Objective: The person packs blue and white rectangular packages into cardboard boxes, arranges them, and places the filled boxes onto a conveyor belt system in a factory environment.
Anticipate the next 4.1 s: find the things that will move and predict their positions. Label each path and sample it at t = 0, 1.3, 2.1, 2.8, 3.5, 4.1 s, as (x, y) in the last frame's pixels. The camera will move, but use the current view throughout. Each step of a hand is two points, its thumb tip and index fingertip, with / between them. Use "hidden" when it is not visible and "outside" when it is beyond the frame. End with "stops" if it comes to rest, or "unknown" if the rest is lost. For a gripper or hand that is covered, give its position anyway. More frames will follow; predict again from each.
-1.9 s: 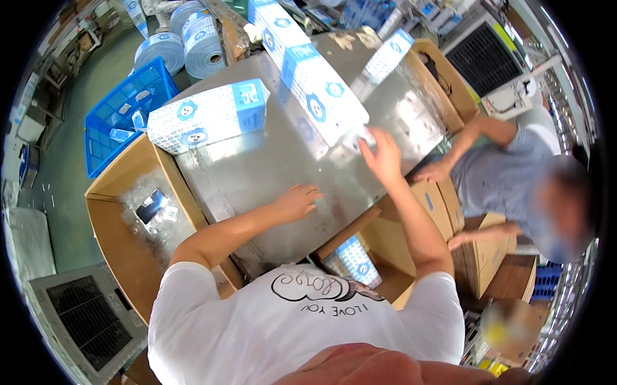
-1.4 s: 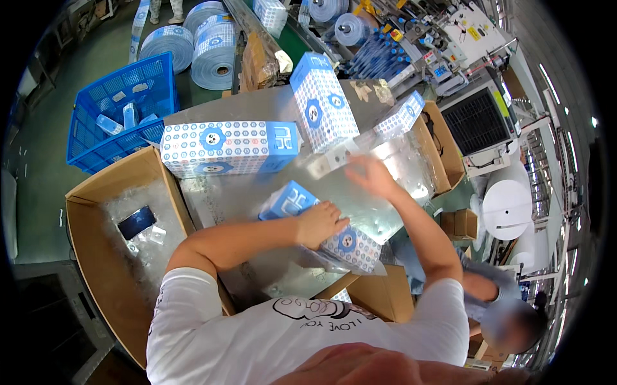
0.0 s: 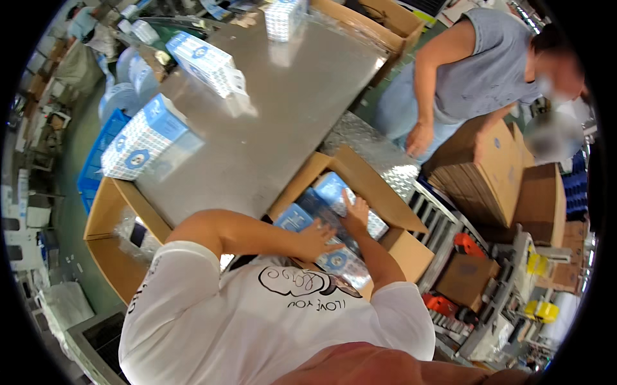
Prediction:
brown cardboard box: (352, 217) (352, 217) (352, 217) (352, 217) (364, 221) (414, 256)
blue and white package: (323, 248) hidden (310, 232) hidden hidden hidden
blue and white package: (204, 64) (240, 157) (181, 114) (330, 230) (327, 236) hidden
blue and white package: (145, 32) (172, 60) (298, 104) (416, 189) (354, 199) (354, 199)
left hand: (315, 260)/(343, 245) (239, 176)/(247, 138) (163, 140)/(155, 117) (336, 225)/(362, 214) (319, 170)/(316, 153) (376, 247)/(383, 228)
right hand: (346, 220)/(345, 191) (218, 74)/(214, 56) (317, 100)/(319, 82) (429, 270)/(465, 231) (406, 265)/(405, 270) (372, 287)/(386, 256)

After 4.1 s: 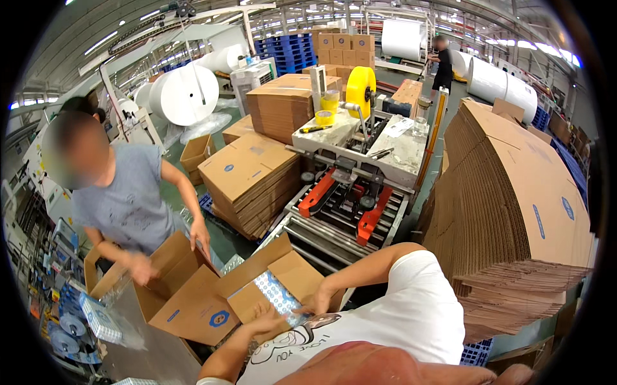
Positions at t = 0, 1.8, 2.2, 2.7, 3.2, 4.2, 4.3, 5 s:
brown cardboard box: (275, 294) (338, 201) (338, 201) hidden hidden hidden hidden hidden
brown cardboard box: (530, 178) (530, 178) (546, 202) (502, 231) (292, 283) (254, 296) (251, 294) (266, 297)
left hand: (280, 317)/(269, 307) (306, 307)/(298, 295) (263, 335)/(257, 327) (292, 319)/(288, 304) (235, 328)/(224, 326) (197, 314)/(182, 306) (196, 319)/(182, 308) (245, 327)/(214, 313)
right hand: (311, 326)/(291, 307) (361, 290)/(357, 276) (522, 258)/(544, 234) (335, 351)/(353, 366) (338, 200)/(360, 182) (301, 309)/(283, 292) (306, 293)/(280, 276) (253, 277)/(225, 259)

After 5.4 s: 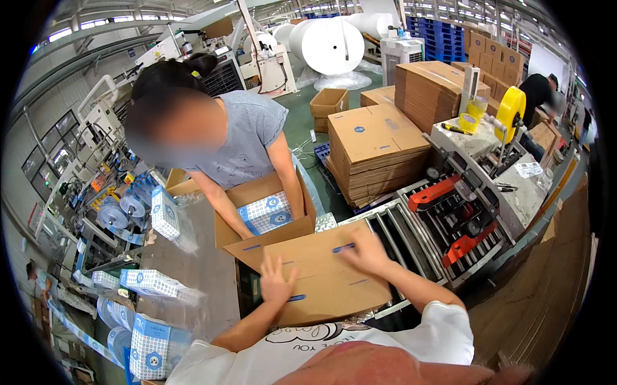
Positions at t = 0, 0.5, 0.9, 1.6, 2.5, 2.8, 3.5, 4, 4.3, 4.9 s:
brown cardboard box: (323, 272) (322, 268) (339, 274) (298, 296) (290, 301) stops
blue and white package: (149, 282) (149, 282) (149, 282) (149, 282) (167, 334) (170, 337) (254, 305) (300, 337) hidden hidden
blue and white package: (104, 279) (104, 279) (104, 279) (104, 279) (125, 290) (156, 293) (166, 290) (305, 312) (294, 322) (294, 322)
left hand: (296, 271)/(280, 255) (256, 290)/(264, 284) (295, 286)/(281, 270) (259, 309)/(258, 300) (199, 335)/(188, 317) (199, 338)/(186, 319) (268, 314)/(250, 282) (291, 328)/(288, 328) (152, 370)/(154, 368) outside
right hand: (345, 252)/(350, 232) (398, 241)/(390, 244) (332, 298)/(321, 282) (349, 296)/(351, 275) (153, 280)/(143, 265) (197, 285)/(174, 266) (199, 276)/(162, 240) (295, 321)/(282, 311) (235, 322)/(236, 321) (227, 369)/(224, 366)

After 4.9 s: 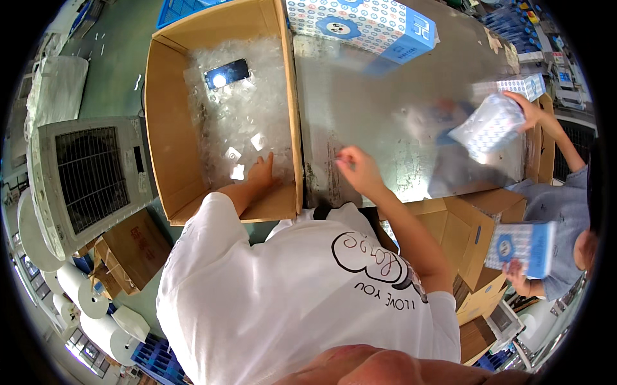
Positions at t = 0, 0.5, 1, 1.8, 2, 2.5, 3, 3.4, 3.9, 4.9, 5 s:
blue and white package: hidden hidden hidden (527, 200) (527, 200) (527, 200) (514, 147) (483, 127) (503, 159) (428, 262) (418, 240)
blue and white package: hidden hidden hidden hidden hidden (476, 28) (476, 28) (476, 28) (476, 85) (391, 269) (390, 265)
clear plastic hooks: hidden (245, 147) (372, 151) (387, 224) (385, 225) (331, 118) hidden hidden hidden hidden hidden
clear plastic hook: hidden hidden (394, 160) (404, 208) (406, 221) (391, 225) hidden hidden hidden hidden hidden
left hand: (280, 181)/(271, 154) (249, 134)/(253, 136) (379, 155)/(379, 154) (388, 229)/(385, 231) (386, 232)/(385, 231) (344, 116)/(336, 111) (304, 82)/(309, 77) (394, 68)/(415, 64) (458, 107)/(482, 113) (362, 252)/(381, 257) (360, 251)/(377, 255)
right hand: (338, 165)/(342, 160) (381, 178)/(385, 176) (401, 166)/(391, 164) (404, 233)/(396, 222) (411, 228)/(401, 220) (389, 222)/(388, 231) (453, 159)/(457, 158) (478, 153)/(477, 162) (482, 154)/(510, 155) (405, 254)/(423, 240) (394, 235)/(411, 220)

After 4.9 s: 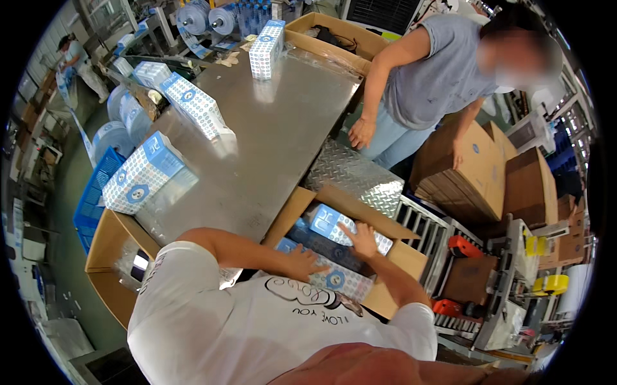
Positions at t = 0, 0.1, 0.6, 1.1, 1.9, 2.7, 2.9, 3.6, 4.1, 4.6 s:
brown cardboard box: (345, 250) (345, 250) (345, 250) (345, 250) (345, 250) (345, 250) (341, 236) (397, 254) (406, 257) (420, 261)
blue and white package: (349, 232) (339, 227) (334, 233) (334, 233) (334, 233) hidden hidden hidden hidden hidden
blue and white package: (326, 272) (322, 271) hidden hidden (302, 267) hidden hidden hidden hidden hidden
blue and white package: (193, 104) (193, 104) (213, 116) (231, 191) (192, 134) (318, 266) (320, 263) hidden hidden hidden
blue and white package: (151, 74) (151, 74) (151, 74) (154, 105) (244, 162) (365, 238) (407, 257) (407, 257) (407, 257) hidden
left hand: (305, 284)/(329, 270) (305, 285)/(325, 273) (311, 261)/(327, 252) (228, 213)/(238, 174) (164, 148)/(185, 134) (324, 243)/(348, 228) (317, 220)/(326, 203) (377, 272)/(383, 246) (375, 254)/(379, 225) (373, 228)/(369, 203)
right hand: (351, 245)/(342, 222) (338, 242)/(329, 220) (226, 126)/(224, 95) (204, 118)/(203, 85) (270, 141)/(274, 99) (341, 231)/(344, 214) (381, 250)/(394, 241) (376, 282)/(388, 267) (420, 245)/(442, 232) (420, 253)/(430, 243)

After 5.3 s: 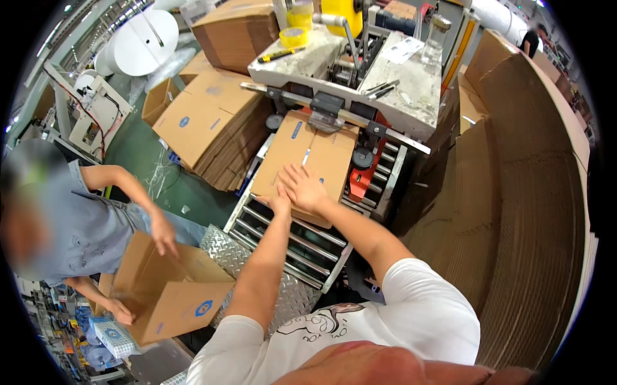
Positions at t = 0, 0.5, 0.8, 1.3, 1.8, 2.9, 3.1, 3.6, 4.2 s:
brown cardboard box: (307, 164) (305, 259) (305, 259) (305, 259) hidden hidden hidden hidden hidden
brown cardboard box: hidden hidden hidden hidden outside (233, 321) (230, 316) (242, 318) (235, 319)
left hand: (279, 182)/(257, 188) (297, 314)/(287, 306) (283, 309)/(276, 304) (281, 304)/(280, 299) (270, 336)/(235, 323) (220, 332)/(221, 331) (227, 325)/(225, 317) (219, 331)/(184, 325) (198, 358)/(202, 346)
right hand: (288, 191)/(283, 172) (352, 337)/(342, 323) unknown

